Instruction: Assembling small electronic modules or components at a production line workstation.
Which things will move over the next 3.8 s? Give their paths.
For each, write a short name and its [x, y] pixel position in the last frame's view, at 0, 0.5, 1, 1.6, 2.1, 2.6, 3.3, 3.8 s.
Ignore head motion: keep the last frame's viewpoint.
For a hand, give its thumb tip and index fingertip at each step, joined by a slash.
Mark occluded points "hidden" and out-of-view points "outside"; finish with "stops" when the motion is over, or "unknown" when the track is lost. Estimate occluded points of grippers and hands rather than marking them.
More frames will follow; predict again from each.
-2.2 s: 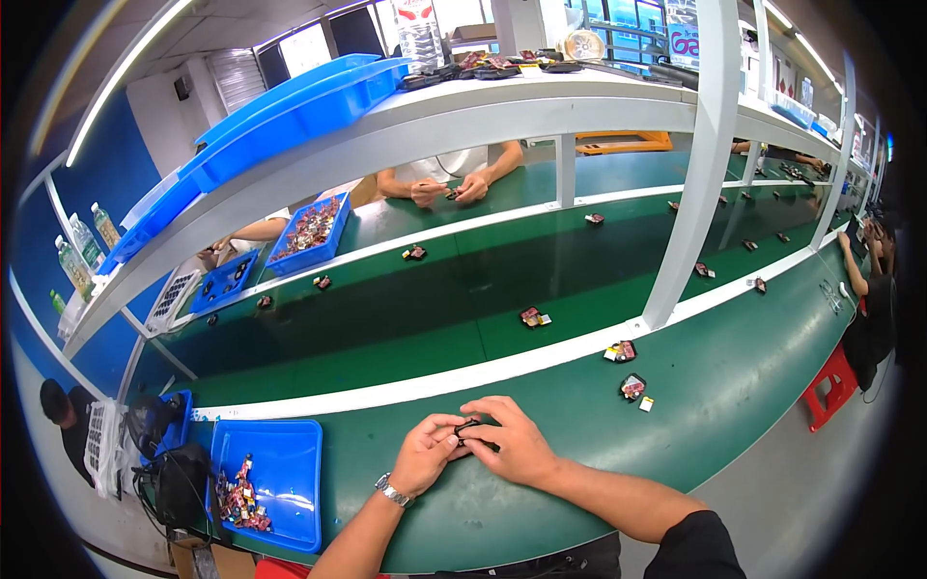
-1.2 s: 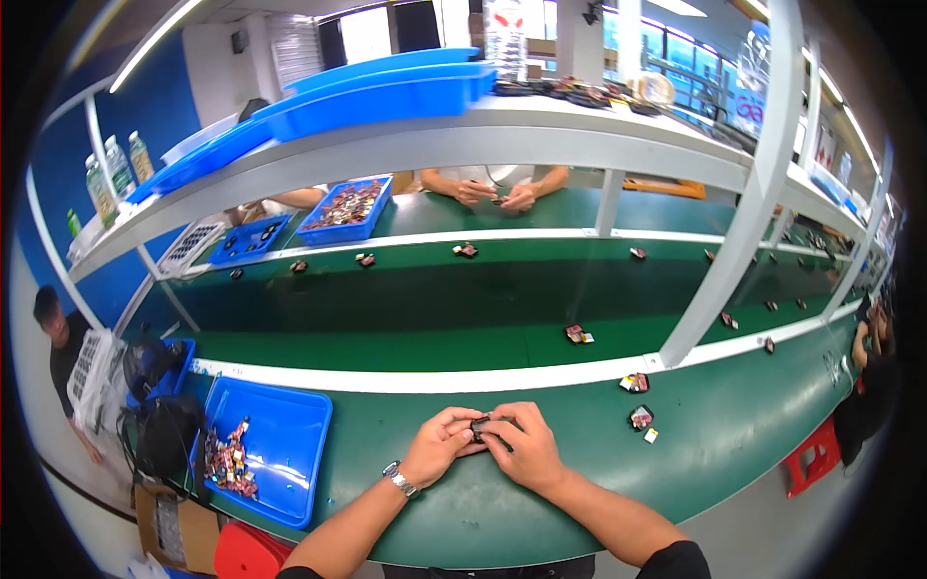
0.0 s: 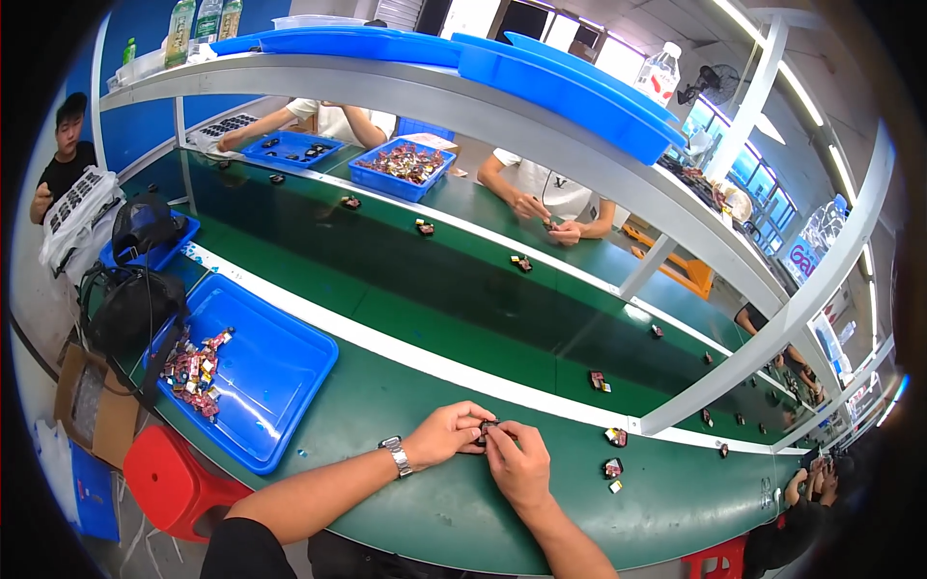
black electronic module with red circuit board: [485, 431] [486, 434] [492, 436] [493, 425] [565, 367] [616, 385] stops
black electronic module with red circuit board: [724, 450] [724, 450] [724, 450] [724, 450] [724, 450] [724, 450] [719, 449] [702, 456]
left hand: [478, 430]/[493, 421] [475, 432]/[488, 421] [474, 430]/[483, 422] [465, 418]/[469, 409] [487, 425]/[491, 419] [451, 453]/[456, 453] [459, 512]/[450, 512] [469, 512]/[458, 510]
right hand: [493, 438]/[493, 430] [490, 436]/[493, 427] [485, 432]/[495, 423] [492, 412]/[494, 406] [567, 357]/[573, 358] [669, 465]/[670, 465] [715, 448]/[721, 454] [697, 462]/[708, 459]

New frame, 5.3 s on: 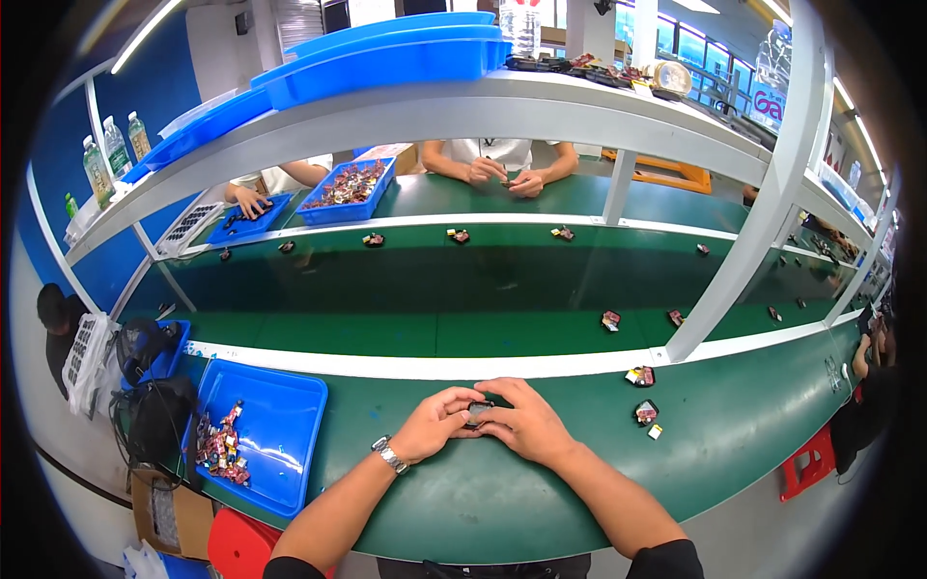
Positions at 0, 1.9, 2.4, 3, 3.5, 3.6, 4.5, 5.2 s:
black electronic module with red circuit board: [478, 414] [470, 405] [471, 405] [465, 404] [465, 406] [466, 406] [506, 330] [575, 325]
left hand: [467, 413]/[482, 396] [460, 409]/[465, 395] [458, 409]/[462, 395] [457, 405]/[463, 391] [460, 404]/[464, 391] [460, 405]/[464, 392] [456, 402]/[460, 377] [468, 413]/[476, 403]
right hand: [487, 429]/[482, 418] [474, 421]/[468, 409] [474, 420]/[469, 409] [475, 418]/[469, 405] [475, 412]/[471, 402] [474, 411]/[471, 403] [506, 337]/[508, 327] [650, 386]/[656, 365]

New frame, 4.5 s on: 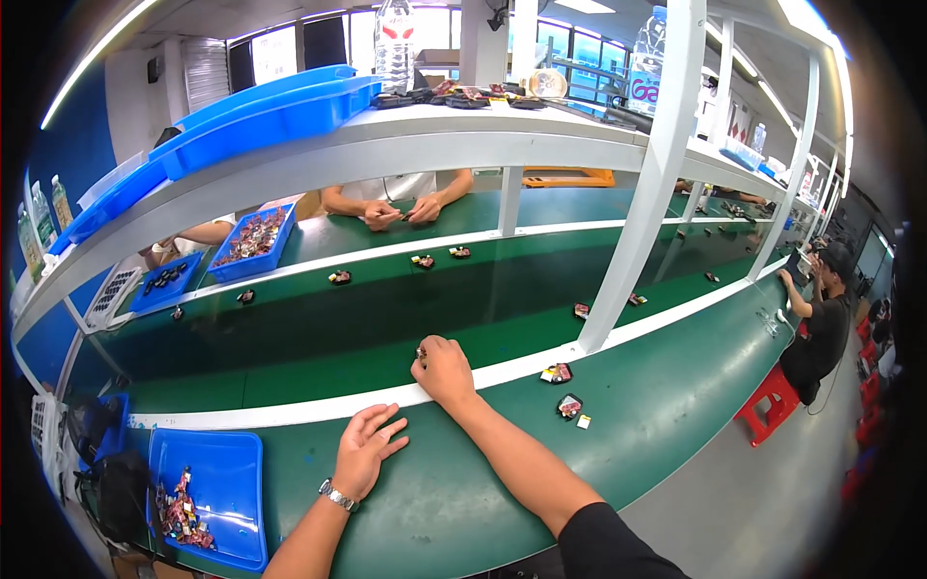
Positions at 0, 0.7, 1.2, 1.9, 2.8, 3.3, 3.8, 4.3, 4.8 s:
black electronic module with red circuit board: [422, 355] [492, 336] stops
black electronic module with red circuit board: [558, 373] [557, 371] [529, 383] [495, 421] [464, 438] [459, 443] [461, 448] stops
left hand: [386, 431]/[385, 407] [399, 439]/[405, 429] [395, 443]/[402, 436] [400, 451]/[408, 441] [454, 449]/[455, 430] [457, 455]/[457, 429] [448, 459]/[454, 451] stops
right hand: [421, 361]/[421, 352] [573, 378]/[575, 358] [534, 397]/[532, 362] [506, 433]/[508, 414] [478, 444]/[472, 427] [473, 451]/[472, 440] [471, 461]/[472, 454] stops

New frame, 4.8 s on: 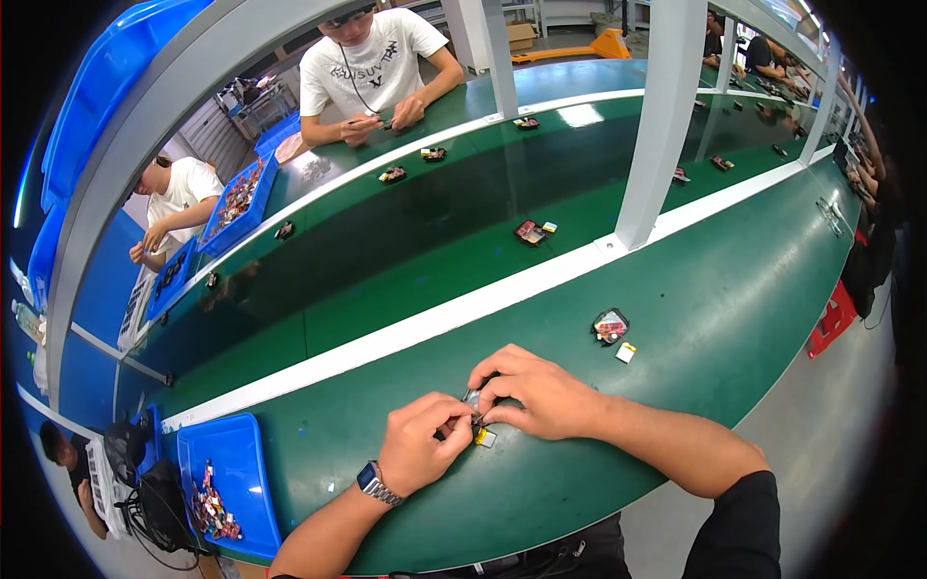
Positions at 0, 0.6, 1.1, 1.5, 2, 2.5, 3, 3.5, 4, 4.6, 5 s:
left hand: [465, 419]/[466, 412] [446, 404]/[449, 398] [460, 412]/[462, 405] [470, 413]/[468, 386] [461, 408]/[468, 380] stops

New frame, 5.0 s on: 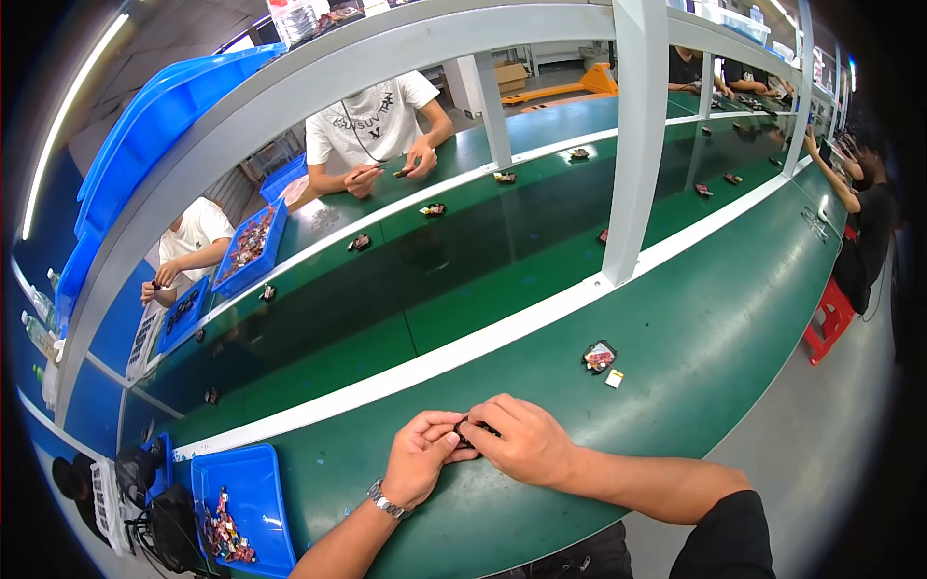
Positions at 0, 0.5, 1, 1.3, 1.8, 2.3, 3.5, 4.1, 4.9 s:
black electronic module with red circuit board: [463, 433] [466, 431] [468, 428] [468, 428] [467, 431] [471, 428] [432, 327] stops
black electronic module with dangling battery: [598, 356] [598, 356] [598, 356] [598, 356] [598, 356] [598, 356] [575, 389] [453, 465] [446, 463]
left hand: [454, 433]/[461, 417] [449, 431]/[455, 414] [449, 430]/[456, 413] [449, 428]/[454, 412] [451, 432]/[460, 416] [452, 423]/[453, 409] [570, 402]/[571, 373] [411, 449]/[406, 429] [408, 453]/[407, 447]
right hand: [483, 439]/[476, 428] [484, 434]/[468, 424] [500, 412]/[486, 408] [497, 416]/[488, 411] [481, 431]/[476, 424] [502, 399]/[505, 393] [646, 323]/[648, 322] [417, 433]/[421, 434] [457, 463]/[473, 460]

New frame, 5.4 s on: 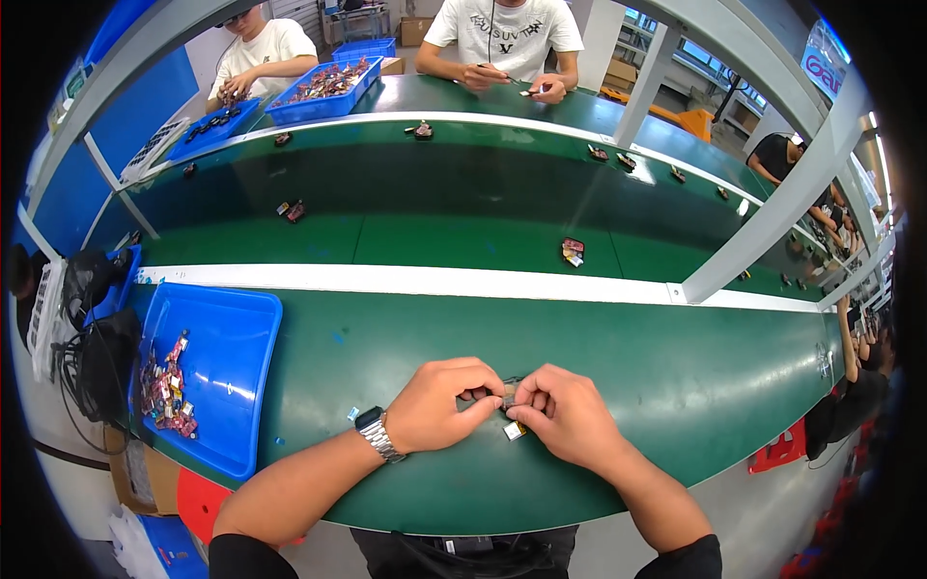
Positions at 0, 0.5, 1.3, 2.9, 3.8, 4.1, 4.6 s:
black electronic module with dangling battery: [510, 397] [492, 396] [478, 396] [466, 395] [461, 402] [459, 401] [453, 406]
left hand: [493, 400]/[499, 394] [471, 411]/[482, 405] [455, 413]/[466, 409] [445, 416]/[448, 411] [438, 423]/[442, 416] [434, 420]/[443, 413] [444, 407]/[457, 386]
right hand: [514, 413]/[523, 402] [493, 419]/[503, 411] [479, 420]/[488, 412] [469, 415]/[472, 406] [465, 423]/[469, 416] stops

